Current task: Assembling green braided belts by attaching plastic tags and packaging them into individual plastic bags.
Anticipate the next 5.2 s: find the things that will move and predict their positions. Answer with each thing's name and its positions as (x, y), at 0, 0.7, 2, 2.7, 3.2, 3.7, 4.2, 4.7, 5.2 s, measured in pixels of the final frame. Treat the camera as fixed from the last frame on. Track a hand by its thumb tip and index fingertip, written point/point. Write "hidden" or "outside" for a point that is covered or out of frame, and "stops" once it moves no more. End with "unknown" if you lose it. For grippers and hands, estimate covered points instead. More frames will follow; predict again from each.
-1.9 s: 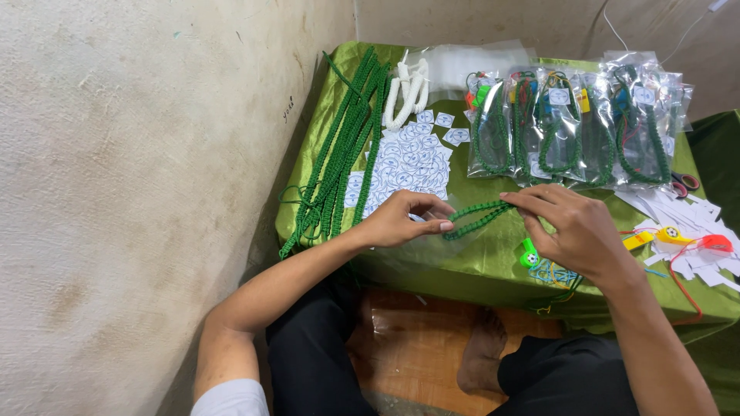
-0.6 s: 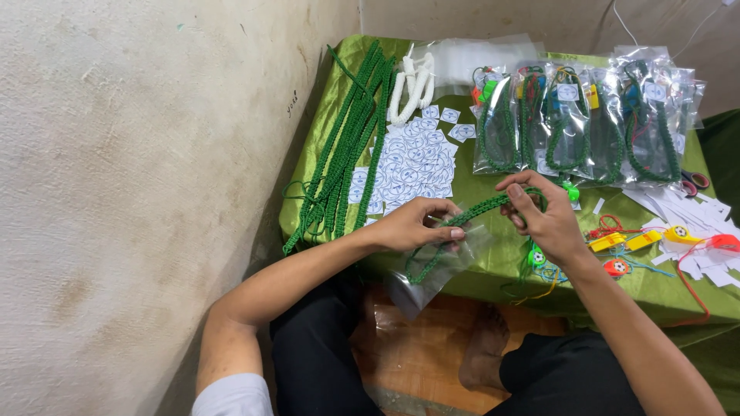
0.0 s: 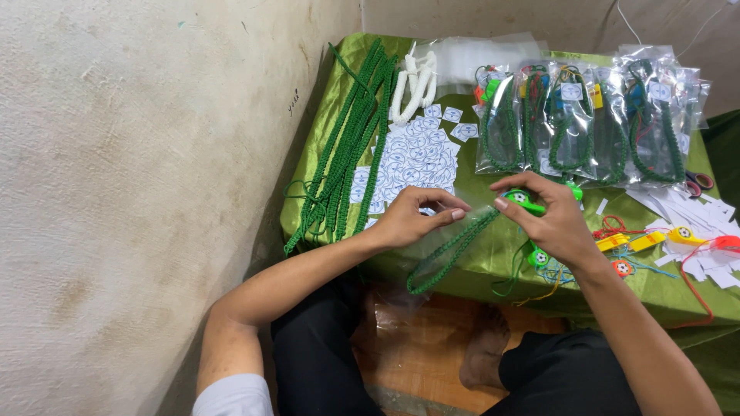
clear plastic bag: (439, 257) (444, 256) (461, 254) (469, 239) (463, 229) (467, 229) (467, 231) (464, 232) (465, 226)
green braided cord: (451, 248) (453, 253) (464, 256) (477, 224) (482, 220) (477, 229) (473, 237) stops
green whistle with blue string: (523, 202) (479, 208) (466, 211) (465, 221) (458, 213) (462, 213) (466, 213) (467, 214) (461, 207)
left hand: (464, 215)/(465, 206) (463, 214)/(461, 200) (480, 266)/(465, 257) (466, 269)/(459, 256) (465, 258)/(459, 243) (464, 259)/(465, 235) (464, 260)/(478, 198) (462, 260)/(472, 199) (465, 255)/(471, 203)
right hand: (499, 205)/(497, 190) (495, 199)/(494, 191) (515, 229)/(495, 147) (568, 145)/(553, 135) (568, 153)/(552, 128) (524, 172)/(500, 150) (515, 174)/(501, 159) (468, 195)/(454, 177) (502, 177)/(492, 169)

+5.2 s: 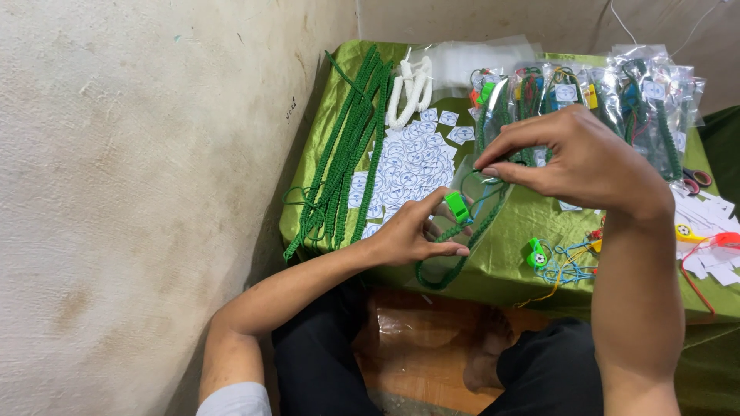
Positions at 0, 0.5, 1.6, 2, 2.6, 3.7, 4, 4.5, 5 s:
clear plastic bag: (462, 225) (454, 237) (458, 231) (463, 218) (463, 216) (457, 218) (459, 216) (456, 209) (455, 199)
green braided cord: (468, 235) (460, 243) (457, 237) (455, 235) (454, 236) (452, 235) (452, 235) (456, 223) (459, 212)
left hand: (463, 254)/(468, 202) (463, 249)/(462, 198) (463, 259)/(473, 225) (460, 252)/(467, 241) (461, 251)/(468, 238) (461, 248)/(467, 237) (461, 250)/(467, 235) (461, 259)/(470, 224) (460, 251)/(479, 224)
right hand: (495, 175)/(486, 168) (468, 206)/(454, 198) (487, 200)/(471, 189) (491, 161)/(485, 148) (563, 105)/(522, 111) (493, 179)/(483, 158) (505, 168)/(491, 151) (484, 175)/(481, 171) (483, 121)/(484, 116)

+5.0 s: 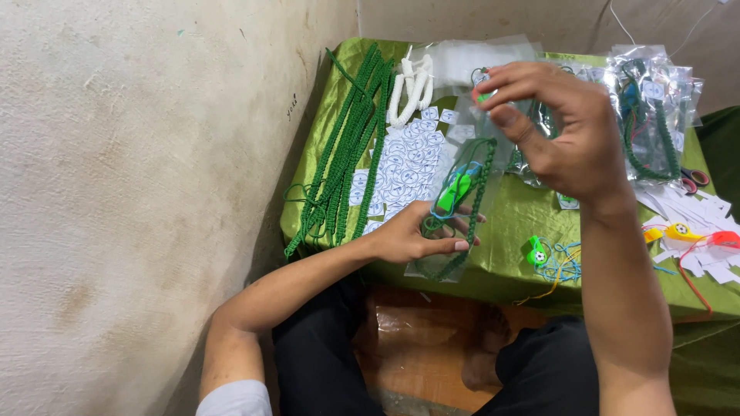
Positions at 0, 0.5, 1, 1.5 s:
clear plastic bag: (457, 196) (449, 187) (428, 170) (414, 168)
green braided cord: (460, 210) (449, 203) (431, 184) (416, 180)
green whistle with blue string: (454, 192) (441, 184) (422, 159) (410, 154)
left hand: (462, 249)/(480, 222) (465, 238)/(473, 205) (446, 210)/(449, 178) (432, 197)/(437, 168)
right hand: (487, 119)/(487, 113) (448, 172)/(444, 159) (447, 166)/(446, 162) (453, 155)/(449, 140)

